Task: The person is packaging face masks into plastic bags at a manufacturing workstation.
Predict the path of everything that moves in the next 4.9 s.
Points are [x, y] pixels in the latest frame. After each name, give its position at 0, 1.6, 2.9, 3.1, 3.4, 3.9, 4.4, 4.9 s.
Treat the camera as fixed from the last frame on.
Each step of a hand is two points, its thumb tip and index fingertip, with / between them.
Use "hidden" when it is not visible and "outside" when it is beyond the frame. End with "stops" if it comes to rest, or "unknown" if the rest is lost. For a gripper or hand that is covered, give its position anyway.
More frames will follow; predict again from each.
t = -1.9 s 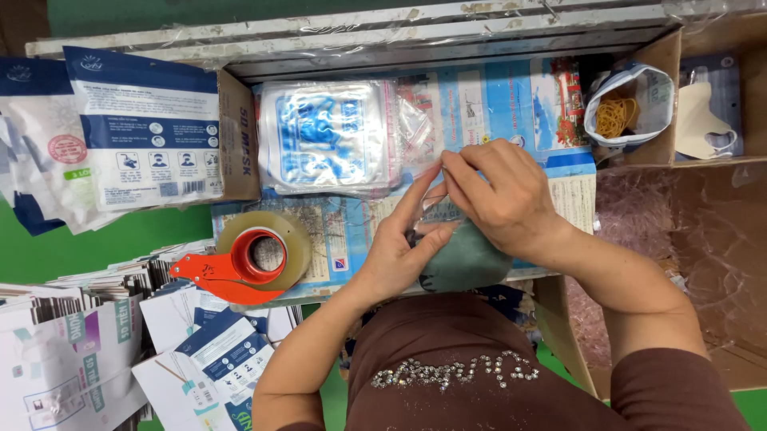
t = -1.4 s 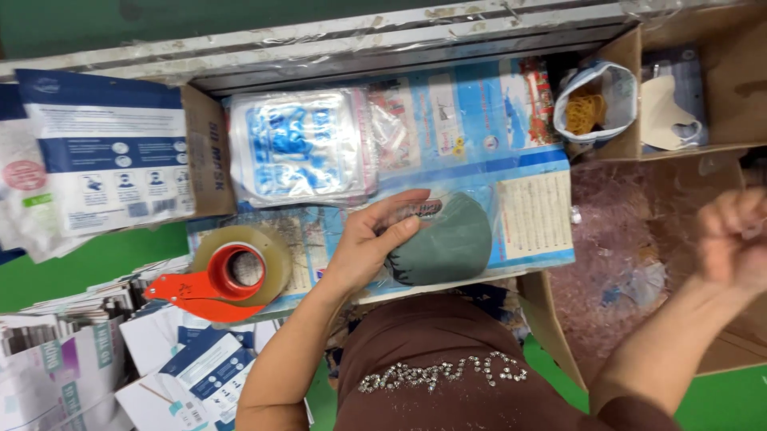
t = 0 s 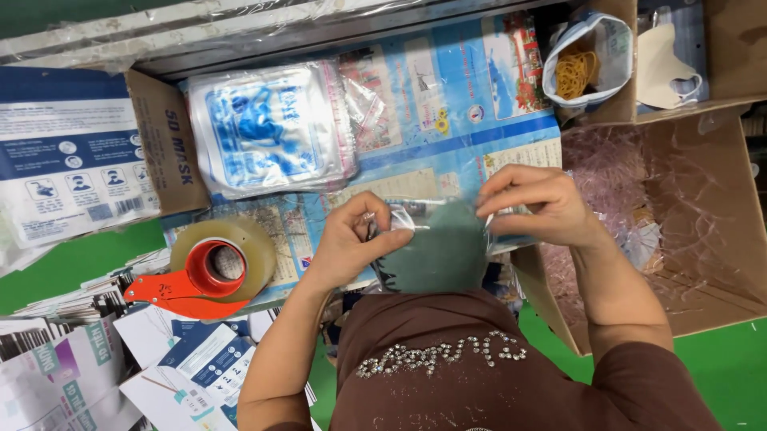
clear bag of green masks: [431, 245] outside hidden hidden hidden hidden hidden hidden
stack of green face masks: hidden outside [432, 189] [426, 200] [433, 220] [447, 226] [390, 97] [382, 114]
clear plastic bag: hidden hidden hidden hidden hidden hidden [263, 126] [244, 118]
left hand: [387, 232]/[385, 229] [328, 266]/[254, 179] [417, 229]/[418, 183] [427, 218]/[421, 178] [421, 229]/[428, 196] [431, 232]/[442, 199] [314, 134]/[300, 118] [291, 136]/[285, 127]
right hand: [500, 229]/[485, 212] outside [446, 197]/[453, 147] [434, 204]/[439, 159] [455, 219]/[473, 155] [442, 206]/[438, 177] [377, 131]/[377, 110] [371, 146]/[377, 123]

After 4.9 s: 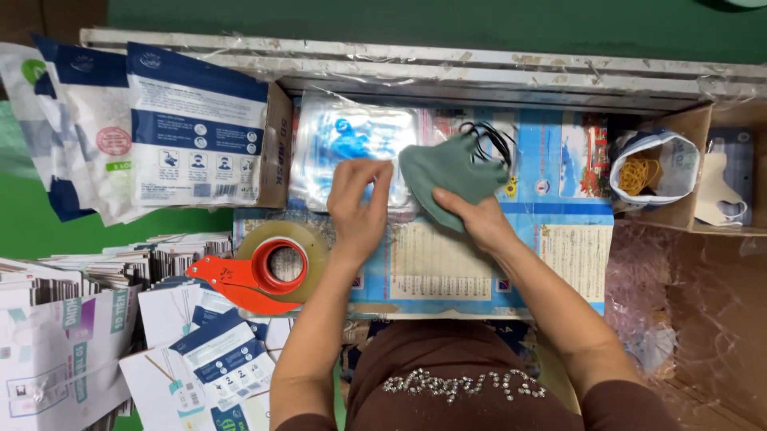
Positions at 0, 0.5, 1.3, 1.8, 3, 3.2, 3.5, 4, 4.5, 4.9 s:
stack of green face masks: [453, 174] [476, 244] [468, 256] [471, 250] [482, 297] [470, 272] [486, 274] [506, 321] [492, 308] [497, 281]
clear plastic bag: [354, 150] [427, 252] [487, 260] [487, 242] [488, 286] [477, 267] [498, 268] [515, 309] [497, 304] [502, 281]
left hand: [389, 174]/[388, 166] [452, 244]/[437, 201] [486, 271]/[484, 246] [462, 240]/[459, 235] [474, 261]/[467, 202] [454, 251]/[459, 219] [474, 240]/[489, 228] [479, 266]/[498, 253] [446, 281]/[450, 277] [443, 256]/[440, 246]
right hand: [437, 198]/[443, 180] [457, 263]/[455, 240] [472, 274]/[468, 256] [523, 229]/[542, 201] [504, 211]/[513, 198] [746, 246]/[734, 259] [586, 319]/[593, 324] [554, 283]/[548, 270] [535, 289]/[536, 276] [564, 230]/[568, 208]

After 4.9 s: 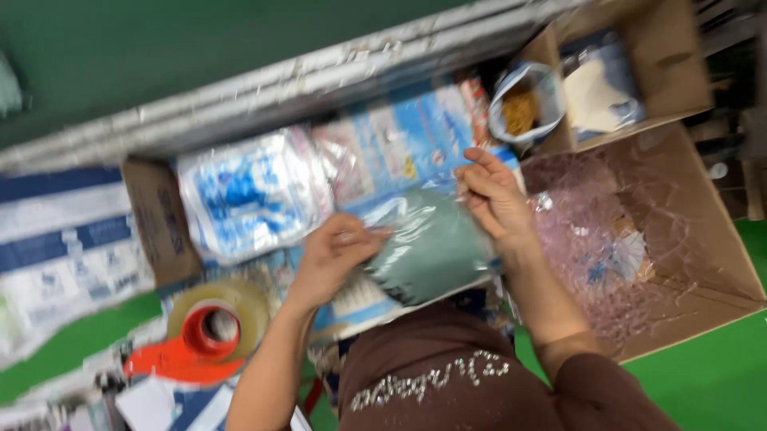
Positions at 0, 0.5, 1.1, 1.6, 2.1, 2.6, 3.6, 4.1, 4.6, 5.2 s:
stack of green face masks: [429, 245] outside outside outside hidden hidden hidden hidden hidden hidden
clear plastic bag: [429, 245] outside outside outside hidden hidden hidden hidden hidden hidden
stack of green face masks: hidden outside outside [366, 193] [410, 221] [393, 227] [412, 255] [422, 265] [365, 150] [346, 179]
clear plastic bag: hidden hidden hidden hidden hidden hidden hidden hidden [241, 185] [213, 187]
left hand: [363, 244]/[355, 235] [365, 205]/[370, 199] [400, 223]/[403, 215] [369, 207]/[351, 173] [366, 251]/[334, 182] [390, 276]/[380, 214] [404, 261]/[402, 220] [394, 262]/[427, 237] [286, 177]/[267, 164] [257, 197]/[247, 189]
right hand: [475, 173]/[473, 149] [417, 165]/[418, 137] outside [413, 209]/[394, 162] [423, 248]/[411, 201] [408, 250]/[405, 190] [411, 247]/[405, 213] [421, 247]/[403, 209] [357, 177]/[357, 154] [342, 197]/[342, 179]

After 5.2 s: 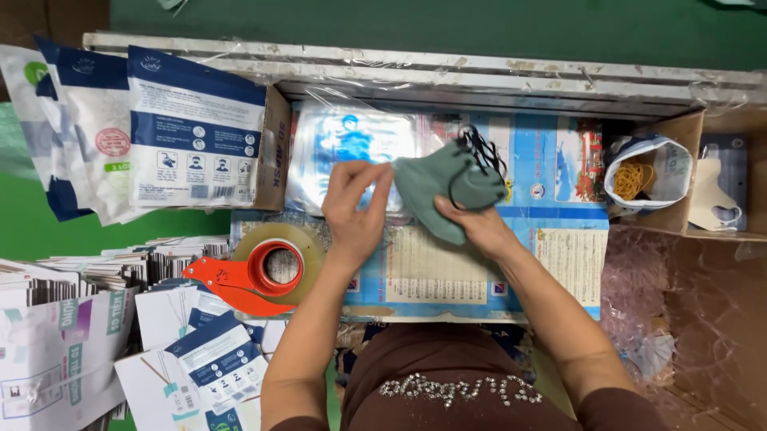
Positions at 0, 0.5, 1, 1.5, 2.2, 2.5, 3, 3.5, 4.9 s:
stack of green face masks: [449, 186] [464, 245] [474, 261] [471, 286] [474, 250] [468, 253] [481, 263] [479, 265] [499, 300]
clear plastic bag: [354, 150] [418, 248] [447, 263] [466, 284] [480, 246] [480, 251] [486, 259] [493, 256] [501, 289]
left hand: [387, 172]/[382, 162] [439, 248]/[427, 208] [454, 277]/[442, 241] [461, 304]/[461, 280] [471, 263]/[465, 250] [463, 255]/[465, 241] [468, 292]/[465, 220] [469, 283]/[476, 225] [479, 261]/[479, 206]
right hand: [436, 200]/[437, 184] [450, 263]/[451, 236] [470, 289]/[459, 256] [449, 300]/[440, 268] [489, 249]/[502, 225] [574, 228]/[607, 217] [536, 258]/[546, 252] [489, 295]/[503, 253] [495, 224]/[500, 201]

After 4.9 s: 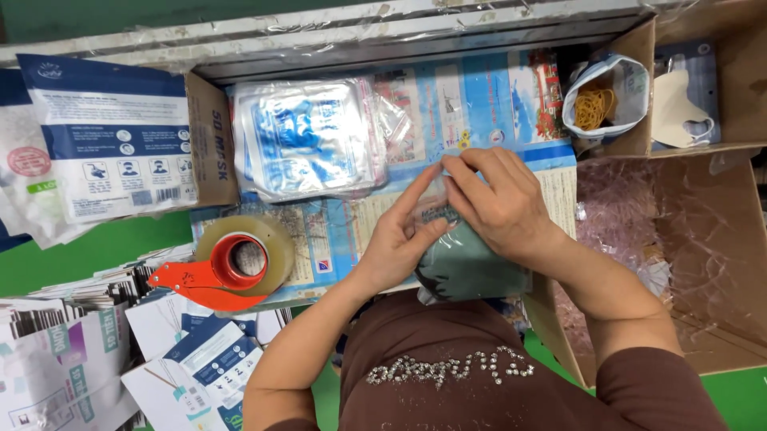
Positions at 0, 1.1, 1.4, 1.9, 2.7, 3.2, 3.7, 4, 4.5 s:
stack of green face masks: [467, 261] [478, 269] [484, 297] [363, 137] hidden hidden hidden hidden hidden
clear plastic bag: [467, 249] [477, 257] [482, 294] [362, 132] hidden hidden hidden hidden hidden
stack of green face masks: hidden hidden hidden hidden [461, 13] [469, 208] [448, 248] [462, 262] [445, 241]
left hand: [445, 224]/[437, 166] [446, 223]/[467, 202] [414, 246]/[427, 254] [298, 163]/[281, 155] [359, 172]/[349, 139] [442, 235]/[437, 155] [438, 258]/[448, 215] [431, 251]/[448, 225] [406, 233]/[420, 214]
right hand: [451, 183]/[449, 157] [523, 243]/[514, 209] [534, 240]/[526, 242] [534, 92]/[549, 58] [489, 46]/outside [485, 252]/[484, 207] [475, 252]/[473, 204] [462, 240]/[459, 205] [445, 231]/[439, 189]

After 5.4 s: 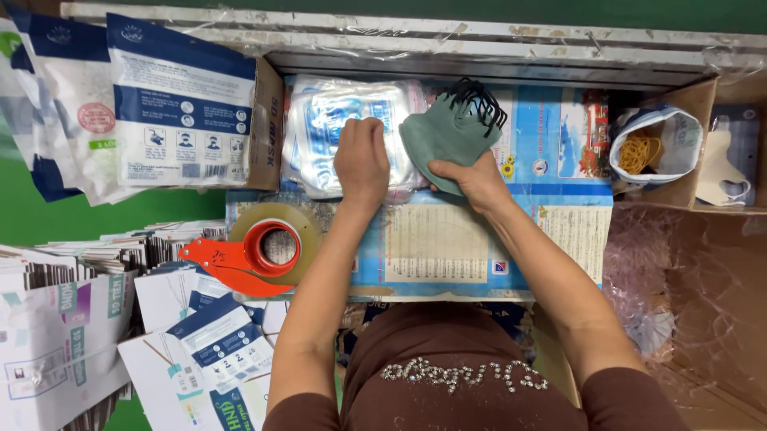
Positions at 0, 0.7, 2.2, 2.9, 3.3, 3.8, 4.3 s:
stack of green face masks: [449, 138] [461, 185] [485, 242] [483, 272] [482, 251] [511, 270] [509, 334]
clear plastic bag: [354, 134] [387, 187] [490, 232] [480, 260] [481, 245] [512, 262] [506, 333]
left hand: [381, 128]/[380, 127] [406, 189]/[405, 182] [475, 271]/[473, 197] [469, 243]/[461, 183] [462, 235]/[469, 200] [497, 241]/[508, 219] [455, 276]/[468, 283]
right hand: [432, 165]/[436, 145] [434, 216]/[436, 194] [518, 198]/[539, 172] [476, 203]/[477, 178] [765, 242]/[746, 249] [601, 280]/[609, 276] [562, 281]/[557, 281]

